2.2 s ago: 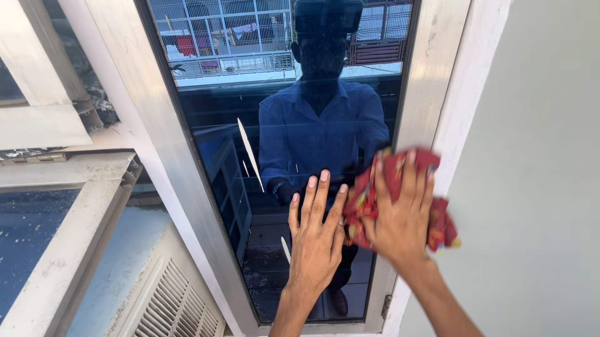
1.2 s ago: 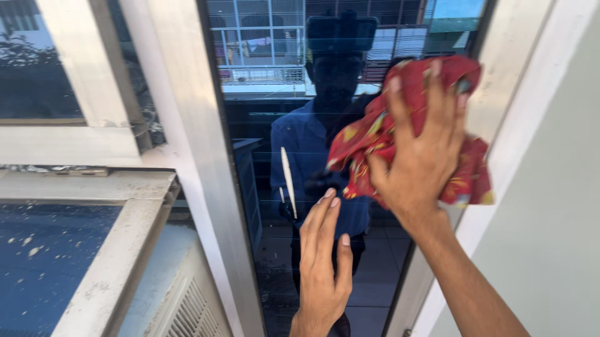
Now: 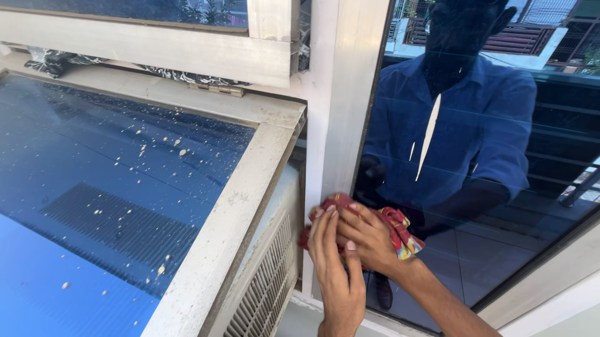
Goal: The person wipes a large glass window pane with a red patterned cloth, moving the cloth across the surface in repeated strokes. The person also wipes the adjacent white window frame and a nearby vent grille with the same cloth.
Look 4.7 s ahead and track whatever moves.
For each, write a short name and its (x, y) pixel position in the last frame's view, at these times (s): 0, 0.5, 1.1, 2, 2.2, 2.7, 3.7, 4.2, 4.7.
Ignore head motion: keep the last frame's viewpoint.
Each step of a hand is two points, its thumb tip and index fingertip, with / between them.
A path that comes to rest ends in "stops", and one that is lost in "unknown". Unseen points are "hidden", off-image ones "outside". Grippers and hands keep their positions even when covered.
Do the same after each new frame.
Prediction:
red patterned cloth: (367, 229) (364, 241) (283, 219) (231, 261) (233, 217) (224, 207) (165, 280) (126, 300) outside
left hand: (349, 243)/(333, 214) (348, 262)/(327, 217) outside/(128, 333) outside outside outside outside outside outside
right hand: (337, 239)/(328, 226) (372, 267)/(370, 184) (220, 216)/(206, 172) (150, 264)/(150, 239) (173, 206)/(181, 175) (175, 200)/(176, 165) (141, 261)/(127, 227) (84, 270)/(102, 217) outside

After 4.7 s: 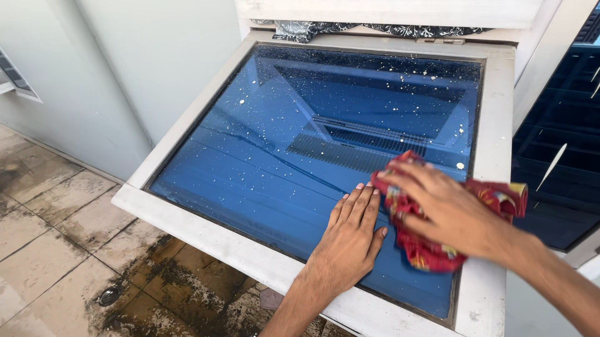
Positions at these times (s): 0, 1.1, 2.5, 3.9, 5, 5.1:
red patterned cloth: (439, 213) (387, 192) (361, 203) (334, 149) (352, 195) (331, 166)
left hand: (383, 231)/(372, 194) (339, 186)/(317, 164) (390, 236)/(397, 184) (363, 161)/(357, 128) (356, 228)/(379, 185) (342, 199)/(361, 159)
right hand: (404, 221)/(388, 172) (353, 198)/(344, 164) (454, 159)/(432, 156) (443, 141)/(435, 135) (433, 133)/(437, 133) (429, 135)/(438, 136)

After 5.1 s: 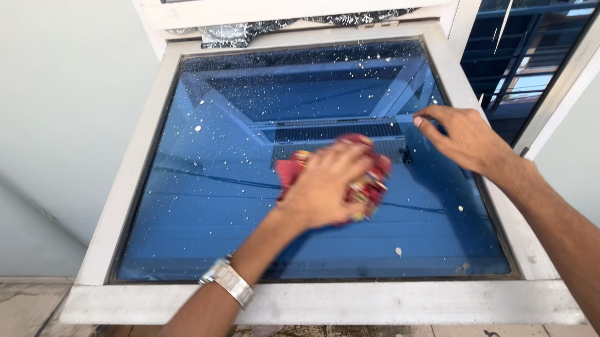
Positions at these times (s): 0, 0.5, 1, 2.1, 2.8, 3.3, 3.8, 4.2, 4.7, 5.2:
red patterned cloth: (336, 178) (320, 120) (295, 111) (397, 147) (446, 174) (505, 236) (442, 102) (452, 132) (407, 233) (392, 237)
left hand: (360, 209)/(366, 162) (352, 131)/(343, 97) (329, 118)/(318, 86) (437, 163)/(424, 121) (486, 195)/(484, 152) (528, 294)/(561, 258) (479, 117)/(481, 85) (491, 156)/(493, 127) (431, 285)/(449, 245) (425, 284)/(433, 241)
right hand: (423, 121)/(423, 119) (431, 121)/(427, 109) (442, 118)/(434, 109) (522, 140)/(487, 125) outside/(572, 110) (578, 116)/(516, 101) (570, 119)/(529, 102) (568, 105)/(524, 93) (450, 159)/(438, 139) (444, 186)/(426, 163)

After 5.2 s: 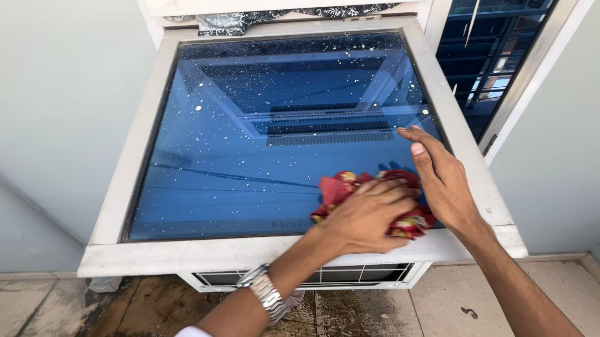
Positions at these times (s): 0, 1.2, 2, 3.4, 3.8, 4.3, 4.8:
red patterned cloth: (375, 203) (405, 202) (141, 207) (141, 140) (143, 147) (159, 78) (133, 185)
left hand: (404, 241)/(410, 205) (451, 238)/(450, 201) (179, 220)/(168, 180) (169, 151)/(151, 115) (169, 160)/(152, 126) (180, 85)/(160, 53) (153, 201)/(142, 165)
right hand: (417, 148)/(403, 134) (457, 150)/(440, 130) (320, 185)/(319, 159) (226, 194)/(229, 172) (213, 164)/(222, 152) (217, 157)/(222, 151) (215, 155)/(221, 148)

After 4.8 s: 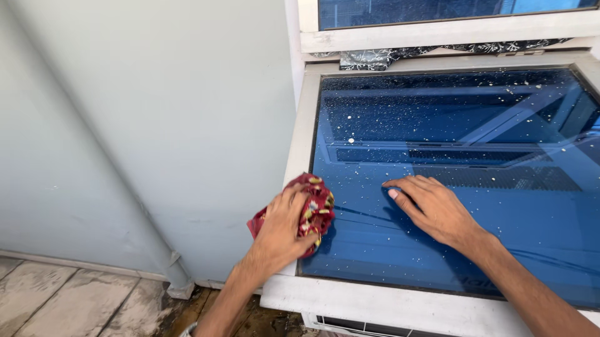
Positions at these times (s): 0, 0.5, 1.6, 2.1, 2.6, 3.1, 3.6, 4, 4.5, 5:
red patterned cloth: (298, 215) (391, 271) outside outside outside (543, 184) (498, 180) (430, 153) (430, 118) (420, 127)
left hand: (317, 236)/(308, 195) (439, 304)/(412, 251) outside outside outside/(576, 199) (379, 190)/(373, 166) (359, 174)/(363, 158) (362, 161)/(366, 130) (356, 142)/(356, 114) (344, 133)/(348, 115)
right hand: (393, 194)/(388, 185) (434, 198)/(420, 189) outside outside outside (509, 196)/(524, 162) (474, 207)/(450, 182) (392, 174)/(387, 152) (400, 124)/(396, 108) (396, 133)/(387, 118)

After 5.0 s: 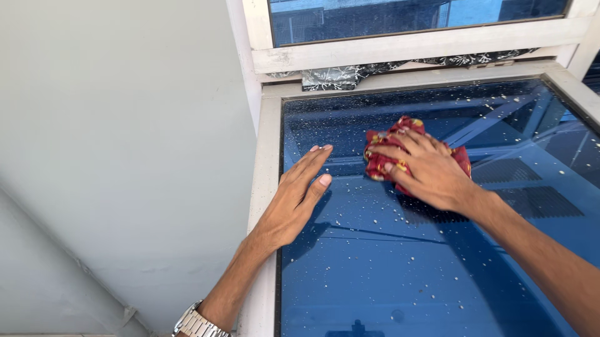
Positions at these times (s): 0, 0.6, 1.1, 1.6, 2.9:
red patterned cloth: (412, 157) (332, 216) (268, 187) (287, 122) (300, 265)
left hand: (325, 176)/(326, 149) (304, 170)/(300, 137) (341, 211)/(342, 167) (335, 205)/(331, 162) (285, 201)/(274, 163)
right hand: (385, 166)/(371, 147) (314, 245)/(296, 223) (274, 221)/(252, 201) (265, 129)/(259, 118) (267, 312)/(254, 286)

